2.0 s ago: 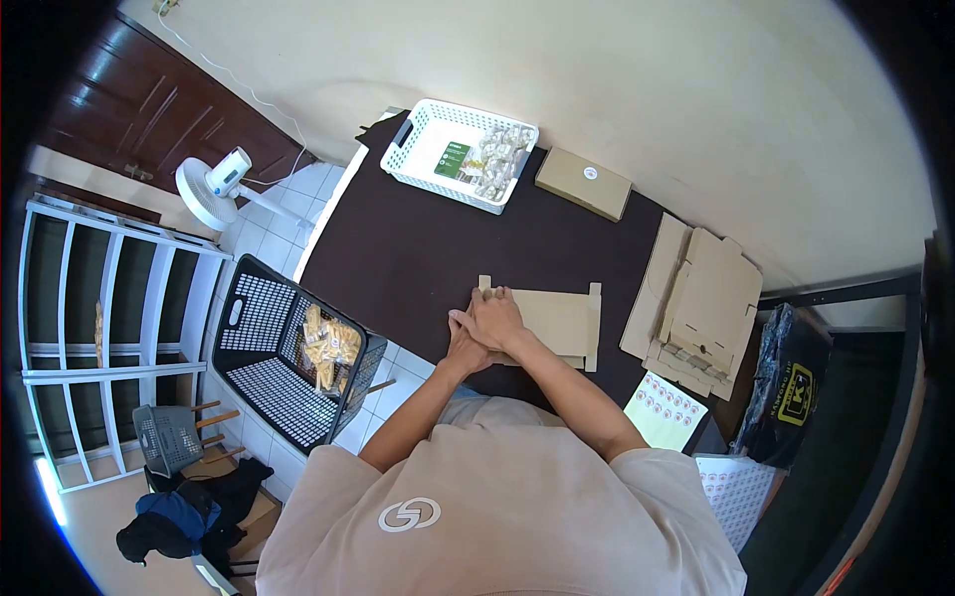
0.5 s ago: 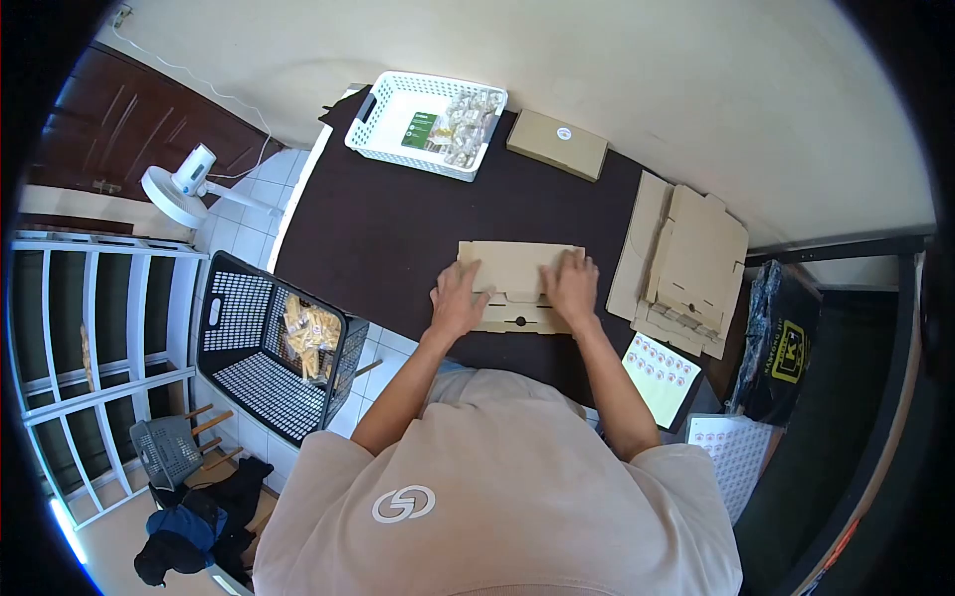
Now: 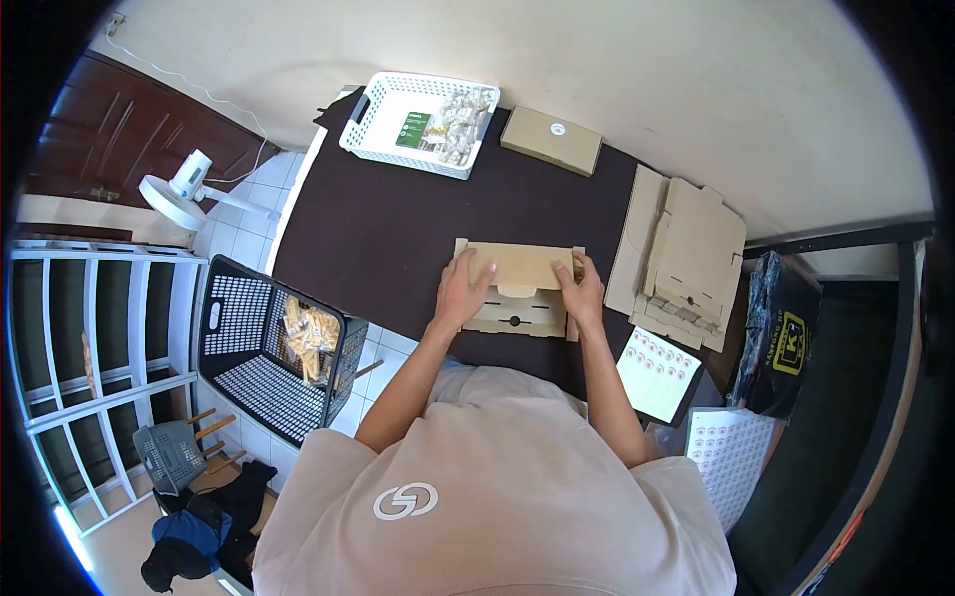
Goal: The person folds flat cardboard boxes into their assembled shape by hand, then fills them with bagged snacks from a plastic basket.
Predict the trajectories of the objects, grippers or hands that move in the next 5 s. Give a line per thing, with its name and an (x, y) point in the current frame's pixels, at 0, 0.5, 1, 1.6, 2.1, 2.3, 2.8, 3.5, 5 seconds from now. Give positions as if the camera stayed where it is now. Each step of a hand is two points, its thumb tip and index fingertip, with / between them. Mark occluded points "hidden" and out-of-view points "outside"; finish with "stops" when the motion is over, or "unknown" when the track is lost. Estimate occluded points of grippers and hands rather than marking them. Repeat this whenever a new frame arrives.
left hand: (491, 266)/(471, 244) (473, 233)/(462, 218) (523, 307)/(518, 263) (524, 306)/(517, 261) (466, 282)/(442, 251) (495, 275)/(473, 237) (505, 277)/(486, 235) (501, 317)/(485, 275) (472, 277)/(458, 261)
right hand: (560, 264)/(578, 253) (557, 270)/(569, 250) (530, 268)/(553, 246) (515, 248)/(538, 220) (511, 301)/(518, 270) (512, 304)/(517, 270) (511, 305)/(515, 269) (485, 237)/(491, 206) (553, 282)/(569, 265)

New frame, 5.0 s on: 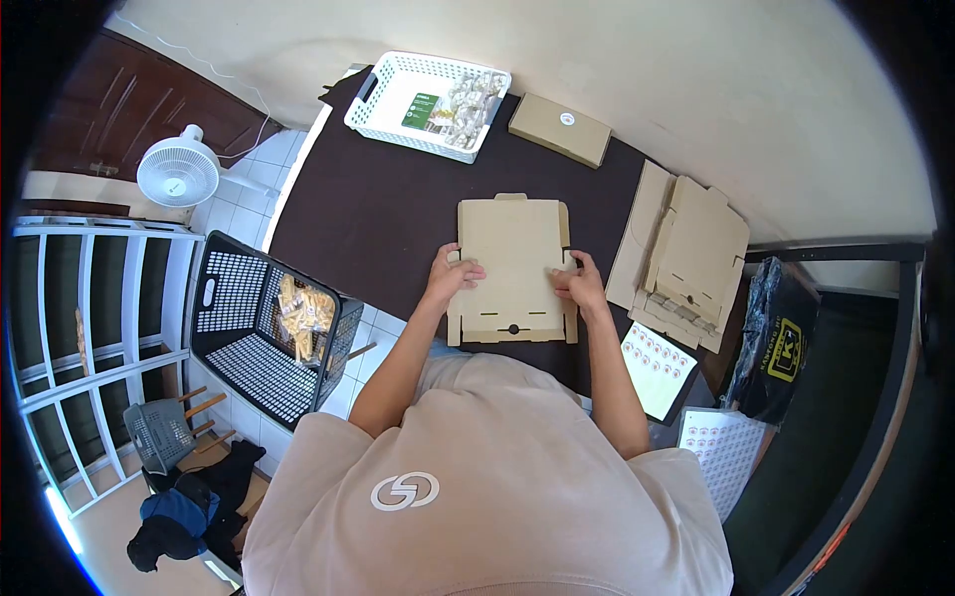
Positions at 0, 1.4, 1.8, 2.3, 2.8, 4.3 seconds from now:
brown cardboard mailer box: (512, 268) (518, 298) (511, 300) (507, 301) (512, 302) (517, 286)
left hand: (473, 262)/(459, 245) (482, 344)/(478, 286) (481, 336)/(477, 280) (485, 338)/(483, 282) (484, 320)/(487, 271) (489, 315)/(486, 276)
right hand: (555, 272)/(571, 255) (444, 305)/(466, 273) (519, 287)/(536, 263) (517, 302)/(534, 267) (534, 313)/(552, 266) (433, 280)/(458, 252)

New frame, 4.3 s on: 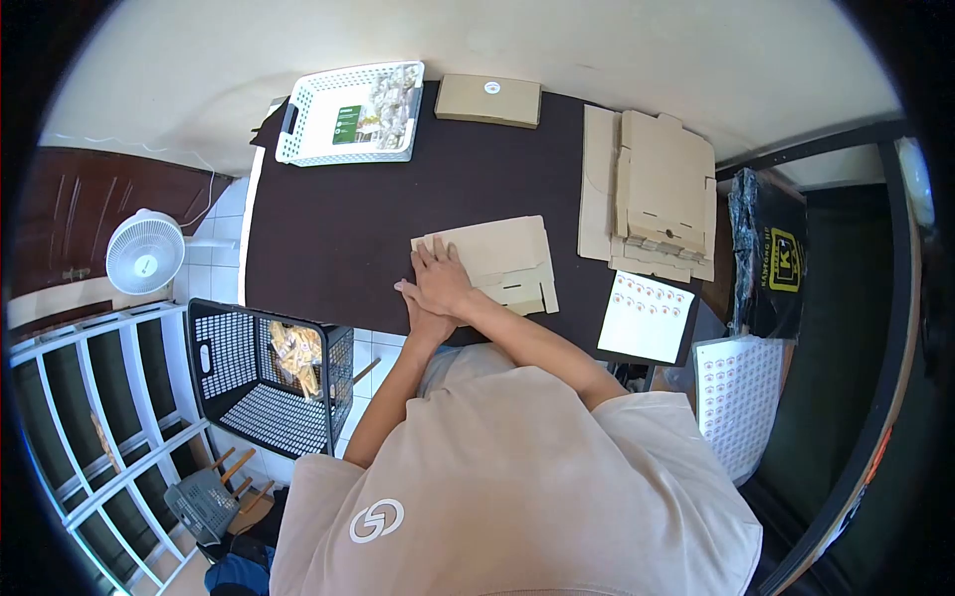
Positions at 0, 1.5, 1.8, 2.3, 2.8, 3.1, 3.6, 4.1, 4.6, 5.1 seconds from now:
brown cardboard mailer box: (486, 268) (479, 242) (479, 243) (478, 236) (478, 236) (478, 234) (478, 233) (481, 232) (480, 231) (475, 242)
left hand: (467, 305)/(453, 267) (390, 259)/(393, 235) (407, 302)/(419, 286) (434, 279)/(439, 275) (455, 296)/(447, 290) (458, 294)/(446, 288) (454, 281)/(439, 281) (458, 291)/(450, 286) (457, 291)/(450, 288) (419, 277)/(400, 262)
right hand: (400, 286)/(418, 251) (563, 261)/(556, 240) (550, 303)/(542, 288) (530, 279)/(526, 275) (526, 284)/(526, 279) (523, 285)/(526, 288) (516, 306)/(522, 282) (520, 292)/(521, 286) (520, 290)/(518, 287) (552, 255)/(556, 257)

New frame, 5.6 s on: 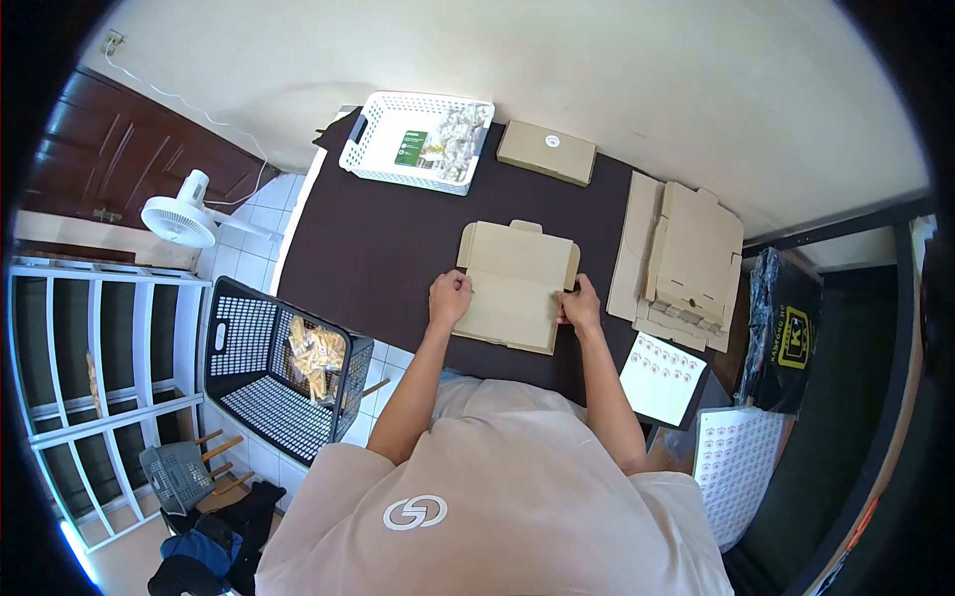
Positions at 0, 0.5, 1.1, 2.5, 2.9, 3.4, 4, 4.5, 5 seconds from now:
brown cardboard mailer box: (515, 285) (497, 263) (432, 231) (381, 208) stops
clear bag of round snacks: hidden hidden hidden (409, 157) (479, 240) (505, 328) (502, 344) (385, 272) (404, 226)
left hand: (468, 280)/(464, 280) (449, 253)/(443, 239) (393, 222)/(381, 202) (362, 177)/(355, 150) (476, 229)/(479, 222) (508, 308)/(517, 309) (508, 314)/(510, 325) (370, 255)/(376, 261) (390, 219)/(387, 225)
right hand: (558, 294)/(569, 283) (541, 262)/(552, 241) (465, 242)/(473, 213) (429, 150)/(429, 152) (494, 228)/(499, 221) (522, 327)/(520, 322) (511, 326)/(509, 336) (535, 331)/(532, 341) (549, 300)/(544, 305)

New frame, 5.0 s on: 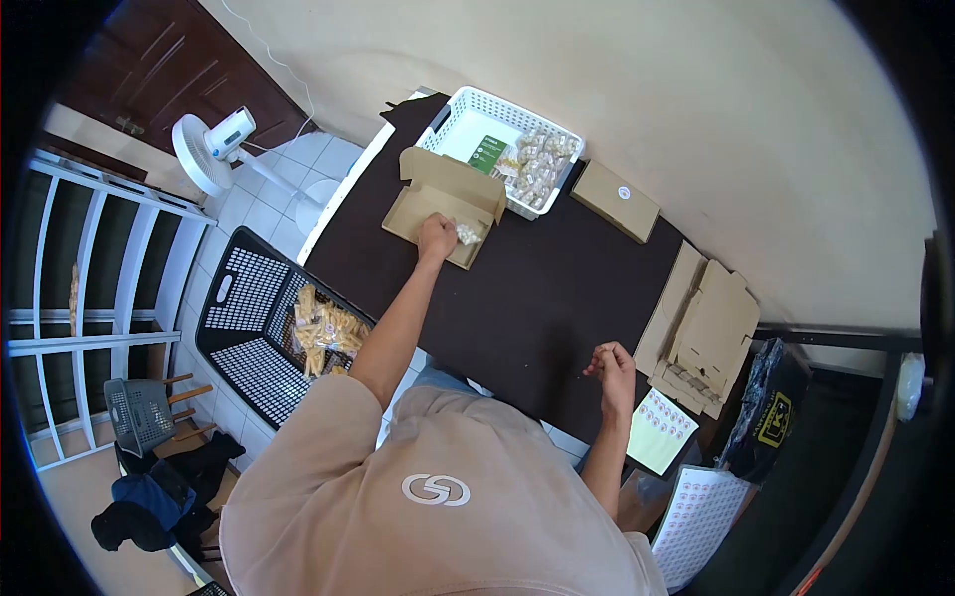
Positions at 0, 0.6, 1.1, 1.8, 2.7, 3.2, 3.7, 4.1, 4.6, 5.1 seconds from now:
clear bag of round snacks: (466, 234) (462, 252) (449, 245) hidden (456, 251) stops
clear bag of round snacks: hidden hidden (527, 199) (548, 221) (550, 331) (553, 347) (519, 325) (445, 233) (466, 238) (465, 237)
left hand: (452, 223)/(447, 228) (457, 254)/(466, 243) (445, 244)/(449, 233) (497, 212)/(501, 191) (560, 315)/(563, 316) (569, 328)/(567, 331) (519, 305)/(519, 308) (427, 219)/(427, 224) (446, 233)/(440, 217) (447, 240)/(446, 219)
right hand: (600, 350)/(596, 353) (555, 251)/(556, 260) (521, 192)/(518, 187) (562, 214)/(577, 204) (579, 333)/(598, 315) (573, 334)/(569, 337) (544, 336)/(542, 345) (588, 335)/(582, 339) (551, 227)/(555, 228) (528, 187)/(527, 183)

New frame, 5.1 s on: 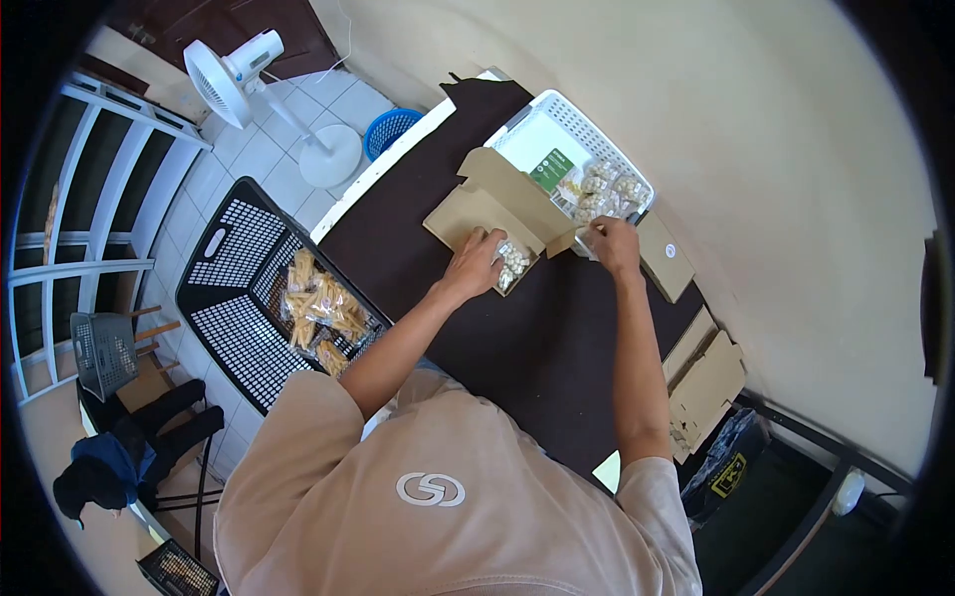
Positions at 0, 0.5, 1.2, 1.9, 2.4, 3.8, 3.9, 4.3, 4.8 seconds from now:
clear bag of round snacks: (592, 234) (608, 304) (607, 399) (602, 419) (588, 422) (479, 230) (474, 237) (473, 223) (490, 244)
clear bag of round snacks: hidden hidden hidden hidden hidden hidden hidden (591, 231) (610, 244)
left hand: (498, 264)/(501, 239) (581, 296)/(584, 269) (620, 380)/(626, 385) (616, 402)/(612, 403) (606, 405)/(598, 405) (460, 218)/(465, 213) (457, 225)/(466, 217) (470, 218)/(484, 213) (485, 229)/(509, 234)
right hand: (595, 230)/(593, 223) (631, 300)/(625, 299) (627, 406)/(635, 383) (620, 418)/(616, 414) (602, 411)/(594, 416) (613, 288)/(611, 295) (611, 269)/(611, 275) (598, 225)/(611, 223) (625, 251)/(623, 254)

